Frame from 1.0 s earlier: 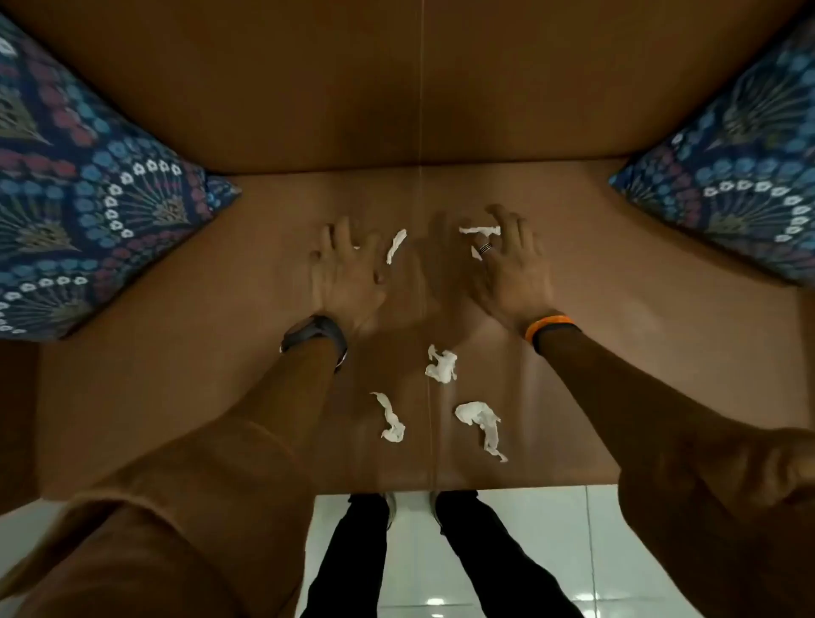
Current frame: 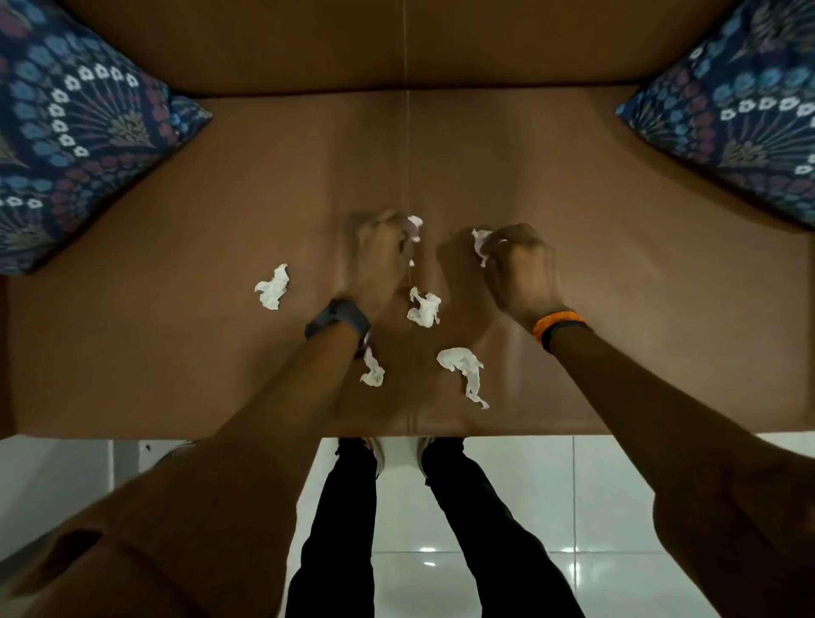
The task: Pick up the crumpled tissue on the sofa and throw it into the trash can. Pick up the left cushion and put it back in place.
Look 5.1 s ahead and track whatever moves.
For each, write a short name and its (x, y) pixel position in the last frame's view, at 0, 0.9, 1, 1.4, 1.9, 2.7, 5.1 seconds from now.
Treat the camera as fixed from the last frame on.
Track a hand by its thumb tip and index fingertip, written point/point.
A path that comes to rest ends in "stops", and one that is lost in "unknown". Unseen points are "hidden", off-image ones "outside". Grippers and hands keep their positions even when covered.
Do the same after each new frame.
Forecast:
small twisted white tissue: (414, 232) (223, 443) (187, 464) (192, 486) hidden hidden hidden
small crumpled white tissue: (481, 243) (244, 443) (202, 467) (204, 486) hidden hidden hidden
crumpled white tissue: (424, 308) (234, 440) (198, 460) (200, 482) hidden hidden hidden
large curved white tissue: (465, 368) (255, 442) (214, 466) (211, 482) hidden hidden hidden
long crumpled white tissue: (372, 370) (372, 370) (372, 370) (372, 370) (372, 370) (201, 489) hidden
crumpled white tissue: (273, 288) (273, 288) (273, 288) (273, 288) (273, 288) (178, 492) hidden
left hand: (399, 237)/(408, 238) (231, 452)/(231, 435) (198, 478)/(196, 459) (203, 494)/(189, 474) (229, 427)/(227, 404) (171, 496)/(181, 488) (344, 283)/(318, 227)
right hand: (504, 260)/(489, 250) (255, 454)/(252, 443) (213, 476)/(206, 468) (211, 493)/(210, 473) (301, 417)/(292, 399) (198, 490)/(188, 489) (352, 259)/(390, 205)

